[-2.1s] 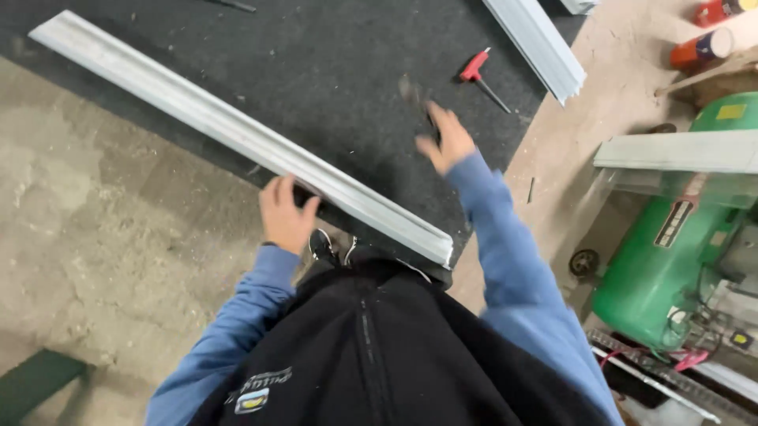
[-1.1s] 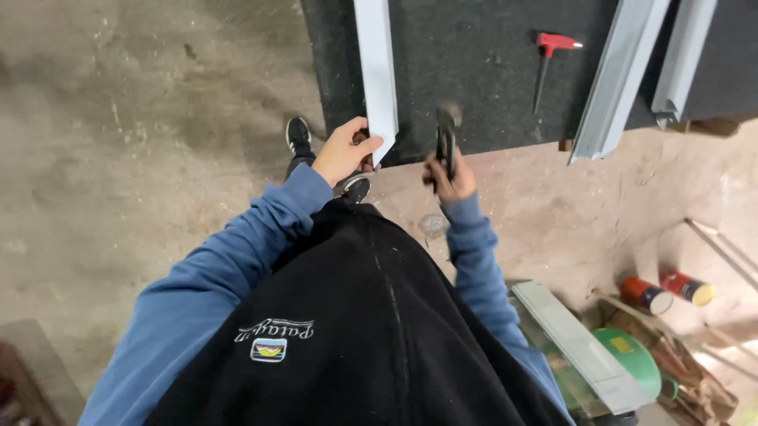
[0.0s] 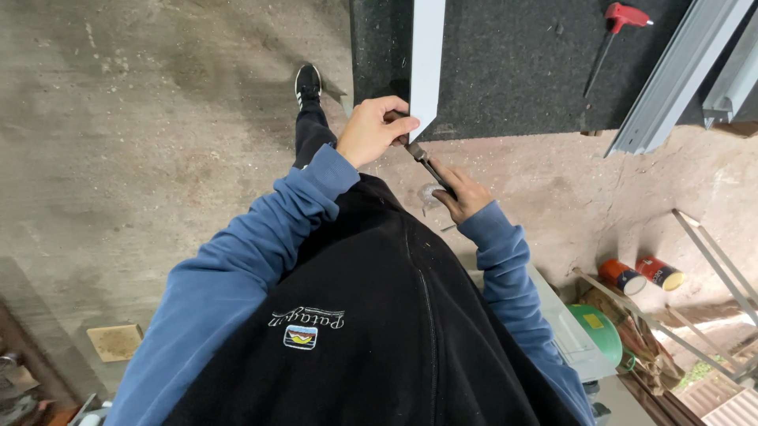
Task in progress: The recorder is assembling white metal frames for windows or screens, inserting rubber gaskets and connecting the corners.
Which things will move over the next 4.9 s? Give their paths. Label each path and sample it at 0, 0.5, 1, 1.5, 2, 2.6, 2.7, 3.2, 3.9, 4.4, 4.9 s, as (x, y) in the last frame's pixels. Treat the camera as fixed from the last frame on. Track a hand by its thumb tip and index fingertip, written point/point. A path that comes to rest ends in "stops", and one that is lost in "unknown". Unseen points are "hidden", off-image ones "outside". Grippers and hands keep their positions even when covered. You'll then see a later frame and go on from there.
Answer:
long white metal profile: (426, 45) (427, 38) (430, 27) (432, 14) outside outside outside outside outside outside outside
dark metal pincers: (434, 170) (432, 168) (433, 167) (457, 217) (501, 123) outside outside outside outside outside outside
left hand: (415, 121)/(413, 119) (415, 120)/(411, 119) (416, 122)/(411, 119) (416, 120)/(414, 119) (419, 121)/(413, 120) outside outside outside outside outside outside
right hand: (433, 194)/(432, 158) (434, 192)/(433, 155) (436, 180)/(440, 169) (455, 231)/(459, 220) (481, 148)/(489, 130) outside outside outside outside outside outside

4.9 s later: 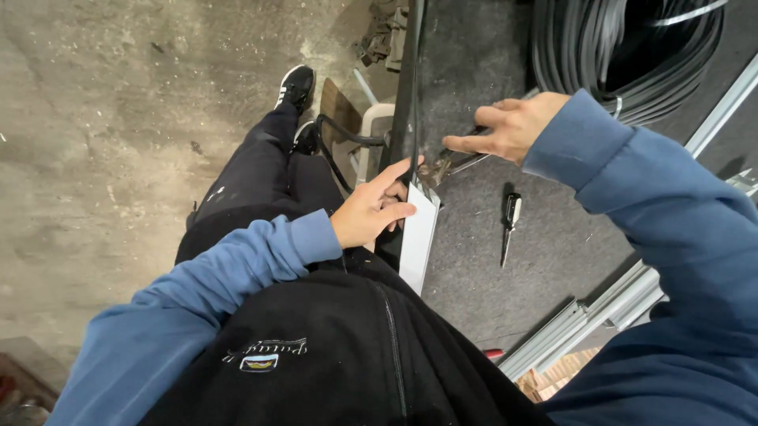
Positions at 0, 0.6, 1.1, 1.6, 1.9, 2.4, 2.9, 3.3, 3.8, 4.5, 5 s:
long white metal profile: (415, 260) (409, 266) (413, 266) (416, 265) (416, 264) (430, 278) (437, 337) (428, 353) (437, 362) outside outside
dark metal pincers: (464, 154) (458, 149) (452, 150) (451, 154) (450, 153) (512, 113) (501, 147) (501, 147) (501, 147) hidden hidden
black rubber gasket strip: (417, 106) (415, 111) (416, 108) (418, 98) (419, 96) outside outside outside outside hidden hidden
left hand: (411, 214)/(420, 159) (409, 218)/(417, 160) (413, 215)/(421, 157) (415, 214)/(424, 155) (416, 211)/(424, 155) (421, 202)/(429, 170) (428, 184)/(432, 158) (450, 204)/(460, 171) (425, 374)/(459, 401) outside outside
right hand: (509, 139)/(440, 140) (493, 135)/(426, 144) (494, 132)/(426, 135) (469, 153)/(454, 129) (462, 159)/(476, 128) (529, 135)/(544, 123) (466, 278)/(502, 260) (396, 364)/(416, 354) (424, 381)/(426, 370) outside outside

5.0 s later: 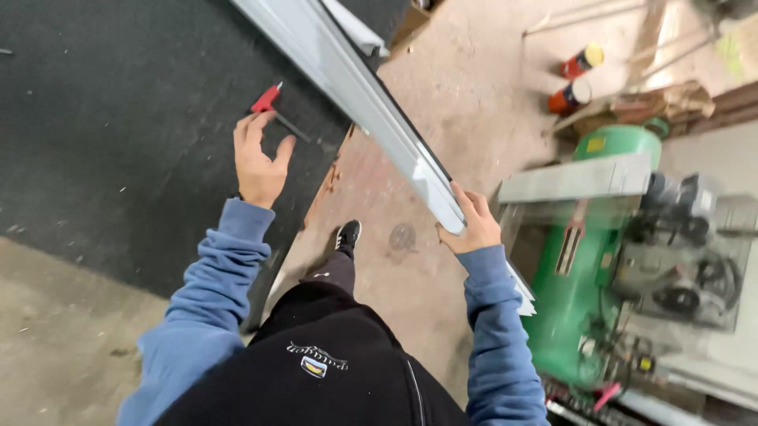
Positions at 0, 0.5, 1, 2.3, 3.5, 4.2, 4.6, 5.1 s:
long white metal profile: (373, 106) outside outside outside stops
short white profile with corner brackets: (294, 40) (295, 46) (284, 29) (210, 4) stops
long white metal profile: (355, 26) (355, 26) (355, 26) outside outside outside stops
short slotted white profile: outside outside outside outside (406, 73) (385, 63) stops
left hand: (295, 140)/(278, 112) (321, 44)/(278, 35) (312, 45)/(282, 41) outside (414, 80)/(398, 69) outside stops
right hand: (439, 224)/(455, 180) (442, 25)/outside outside outside (432, 27)/(421, 34) (410, 26)/(402, 37) stops

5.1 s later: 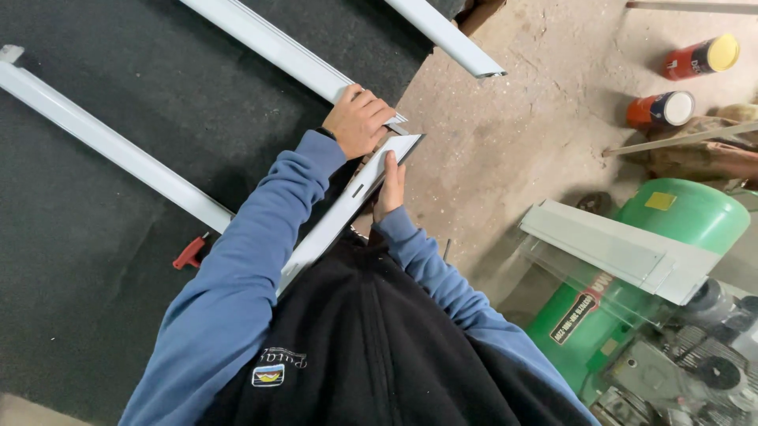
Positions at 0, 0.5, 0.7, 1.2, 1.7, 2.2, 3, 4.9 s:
long white metal profile: (278, 50) (272, 42) (271, 42) (273, 41) (241, 11) outside outside outside
short slotted white profile: (338, 219) (336, 219) (334, 222) (339, 220) (350, 217) (354, 166) (278, 166) (274, 59)
left hand: (385, 129)/(392, 114) (385, 126)/(393, 113) (386, 126)/(394, 113) (382, 128)/(398, 114) (312, 64)/(331, 53) outside (16, 66)/outside outside
right hand: (392, 155)/(382, 154) (392, 155)/(383, 153) (390, 155)/(381, 154) (392, 152)/(384, 153) (401, 141)/(390, 143) (399, 54)/(371, 76) (224, 29)/(229, 40) outside

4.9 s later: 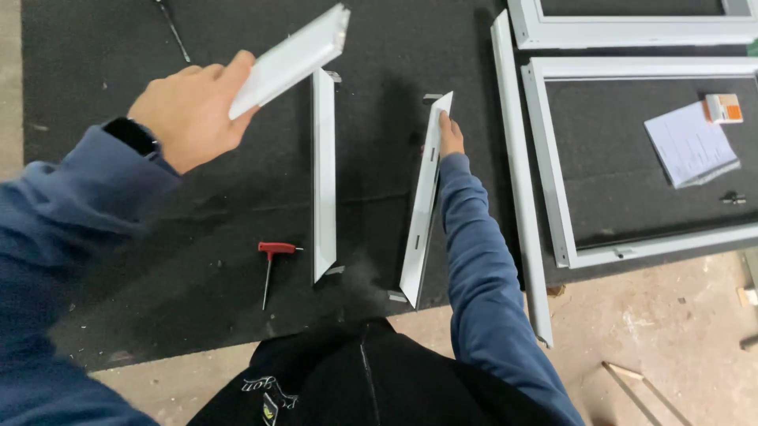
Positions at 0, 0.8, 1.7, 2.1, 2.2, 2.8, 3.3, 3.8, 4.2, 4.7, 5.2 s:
long white metal profile: (255, 85) hidden (50, 404) (79, 335) (113, 330) (178, 340) (223, 329) (251, 318) (238, 318) (219, 327) (227, 327)
short slotted white profile: (425, 199) (398, 207) (398, 207) (398, 207) (398, 207) (398, 207) (421, 244) (428, 244) (423, 242) (426, 238) (405, 235)
right hand: (444, 111)/(435, 116) (383, 239)/(380, 226) (327, 371)/(304, 334) (332, 343)/(318, 318) (331, 336)/(322, 318) (403, 272)/(420, 248) (387, 291)/(415, 256) (387, 291)/(413, 255) (386, 290)/(413, 251) (418, 296)/(391, 279) (404, 292)/(384, 288)

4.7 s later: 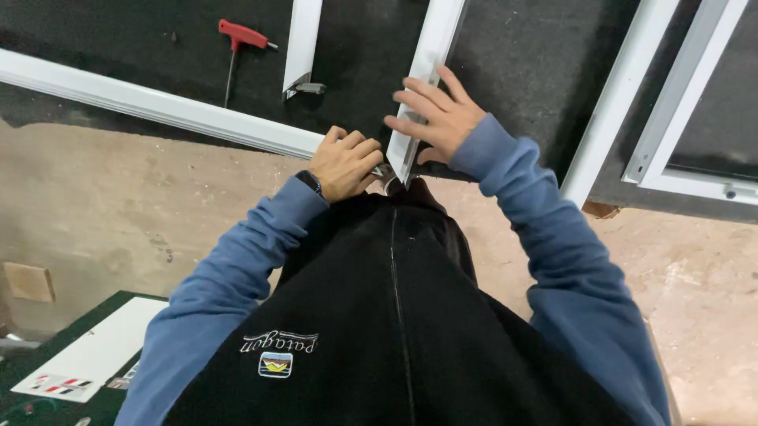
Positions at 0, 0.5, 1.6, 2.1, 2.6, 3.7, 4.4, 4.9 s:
long white metal profile: (160, 109) (177, 114) (171, 117) (152, 61) outside outside outside outside
short slotted white profile: (434, 53) (414, 48) (406, 32) (442, 153) (287, 216) (250, 206) (295, 155) (236, 119)
red T-handle hex key: (240, 41) (240, 41) (240, 41) (240, 41) (240, 41) (240, 36) outside outside
left hand: (376, 175)/(374, 160) (356, 168)/(339, 146) (287, 160)/(271, 121) (212, 108)/(182, 45) (208, 36)/outside (233, 28)/(234, 13) (212, 53)/(242, 40) (254, 83)/(271, 64)
right hand: (421, 155)/(386, 118) (409, 146)/(383, 131) (393, 149)/(372, 141) (379, 203)/(352, 186) (284, 203)/(249, 164) (275, 189)/(259, 149) (294, 147)/(274, 107) (292, 145)/(270, 107)

